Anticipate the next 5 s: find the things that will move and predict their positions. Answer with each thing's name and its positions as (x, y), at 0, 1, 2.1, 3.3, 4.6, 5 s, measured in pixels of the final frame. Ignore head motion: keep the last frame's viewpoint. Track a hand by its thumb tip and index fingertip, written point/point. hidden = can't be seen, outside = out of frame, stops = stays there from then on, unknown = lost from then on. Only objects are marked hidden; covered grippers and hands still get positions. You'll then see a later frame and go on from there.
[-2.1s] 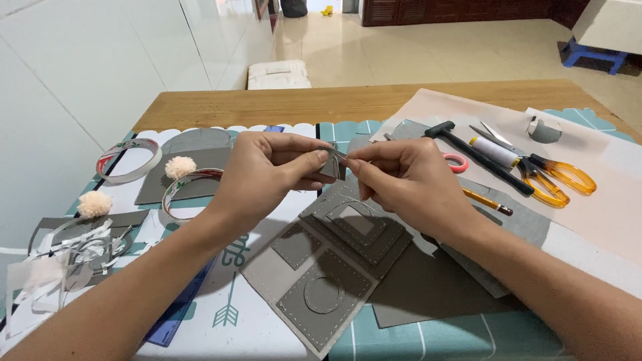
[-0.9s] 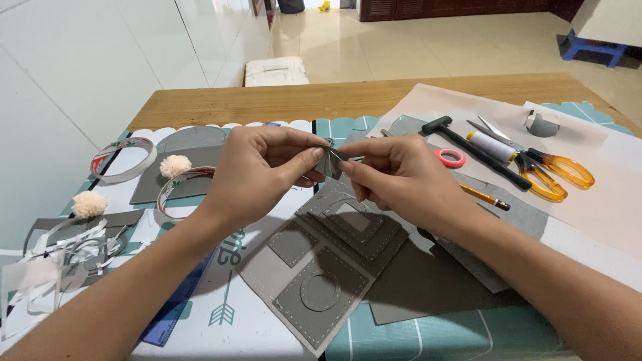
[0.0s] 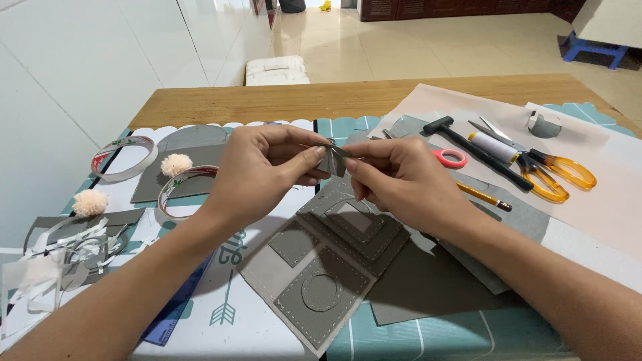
small gray leather square: (332, 161) (337, 169) (339, 166) (334, 178) (344, 207) (337, 185)
sewing needle with white thread: (338, 153) (339, 158) (340, 150) (442, 90) (416, 92) (407, 98)
left hand: (324, 153)/(331, 149) (319, 162)/(334, 155) (330, 159)/(337, 153) (327, 166)/(331, 164) (337, 197)/(348, 194) (326, 182)/(335, 160)
right hand: (349, 163)/(326, 164) (348, 165)/(335, 166) (354, 132)/(338, 152) (438, 103)/(450, 86) (428, 102)/(420, 94) (413, 108)/(403, 99)

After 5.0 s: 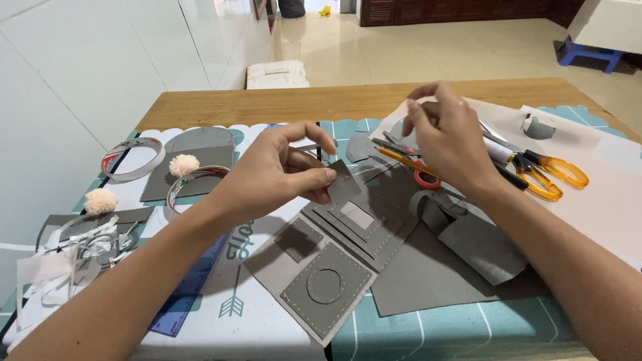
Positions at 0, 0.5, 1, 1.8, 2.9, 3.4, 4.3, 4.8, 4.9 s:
small gray leather square: (342, 183) (343, 172) (342, 163) (339, 156) (335, 157) (335, 156) (326, 149) (332, 182) (333, 194)
sewing needle with white thread: (408, 100) (357, 138) (353, 138) (368, 124) (343, 155) (342, 154) (358, 148) (490, 27) (499, 22)
left hand: (332, 180)/(341, 160) (334, 173)/(343, 153) (336, 168)/(354, 151) (328, 157)/(337, 146) (323, 153)/(334, 143) (326, 153)/(335, 142) (315, 144)/(322, 131) (327, 172)/(333, 176) (328, 180)/(336, 184)
right hand: (415, 110)/(404, 101) (364, 141)/(352, 156) (355, 141)/(344, 161) (371, 129)/(362, 145) (351, 162)/(345, 184) (350, 160)/(342, 183) (365, 147)/(356, 167) (490, 39)/(481, 60) (498, 36)/(491, 60)

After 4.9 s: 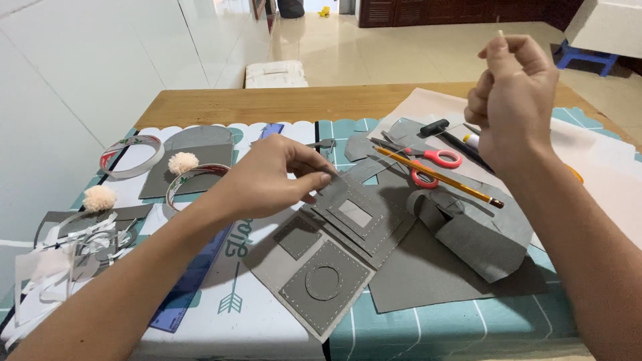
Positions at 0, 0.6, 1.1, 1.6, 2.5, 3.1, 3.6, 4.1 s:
small gray leather square: (334, 192) (328, 193) (320, 214) (323, 166) (328, 160) (322, 144) (325, 124) (342, 149)
sewing needle with white thread: (499, 24) (416, 102) (423, 110) (377, 124) (339, 162) (343, 158) (356, 141) (341, 164)
left hand: (329, 178)/(336, 182) (334, 194)/(336, 188) (323, 211)/(309, 227) (320, 163)/(327, 170) (322, 164)/(329, 152) (310, 152)/(324, 139) (310, 141)/(323, 121) (333, 148)/(337, 151)
right hand: (497, 37)/(490, 61) (421, 110)/(417, 102) (433, 114)/(424, 118) (377, 124)/(384, 135) (350, 172)/(336, 179) (355, 167)/(342, 173) (366, 151)/(355, 152) (342, 165)/(330, 159)

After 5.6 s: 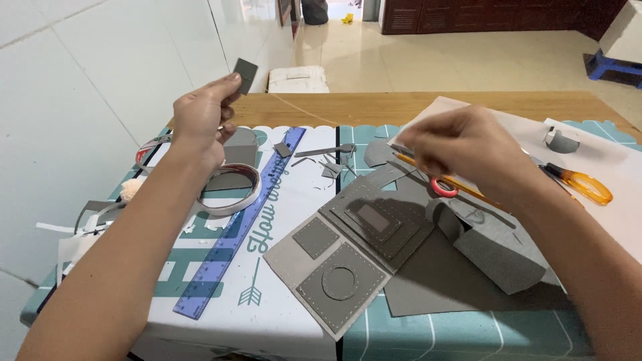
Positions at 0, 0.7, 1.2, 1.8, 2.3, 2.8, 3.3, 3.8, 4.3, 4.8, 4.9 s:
small gray leather square: (244, 76) (328, 138) (334, 143) (350, 151) (353, 153) (354, 154) (355, 156) (364, 161) (352, 152) (366, 153) (365, 148)
sewing needle with white thread: (399, 143) (509, 47) (472, 54) (367, 155) (366, 156) (368, 156) (368, 157) (371, 158) (373, 153) (379, 141) (379, 139)
left hand: (241, 78)/(239, 77) (324, 142)/(323, 125) (336, 146)/(334, 152) (352, 150)/(344, 163) (356, 155)/(347, 165) (358, 156)/(350, 162) (360, 159)/(357, 161) (364, 164)/(364, 161) (354, 152)/(348, 143) (358, 156)/(366, 149) (358, 146)/(370, 150)
right hand: (403, 140)/(397, 150) (505, 61)/(512, 53) (468, 81)/(464, 79) (380, 156)/(367, 173) (378, 158)/(366, 175) (378, 158)/(369, 174) (377, 157)/(365, 176) (376, 159)/(366, 179) (378, 155)/(374, 176) (389, 149)/(375, 162) (391, 148)/(374, 158)

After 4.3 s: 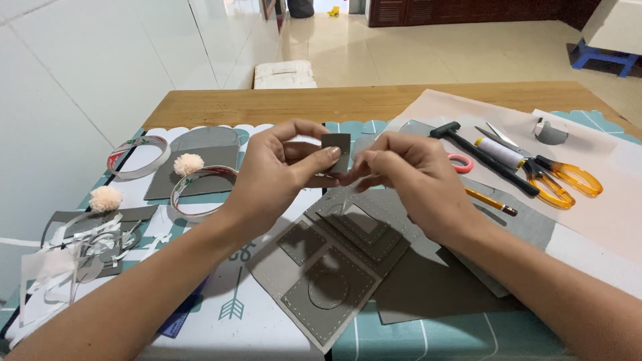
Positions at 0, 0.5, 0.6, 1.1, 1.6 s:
small gray leather square: (337, 152) (352, 153) (349, 148) (351, 149) (351, 157)
sewing needle with white thread: (358, 153) (364, 141) (364, 138) (356, 149) (354, 153)
left hand: (339, 152)/(332, 143) (343, 157)/(352, 149) (342, 146)/(356, 150) (343, 155)/(354, 152) (347, 159)/(341, 153)
right hand: (364, 155)/(360, 177) (375, 149)/(360, 163) (377, 148)/(360, 158) (364, 157)/(362, 182) (361, 157)/(360, 183)

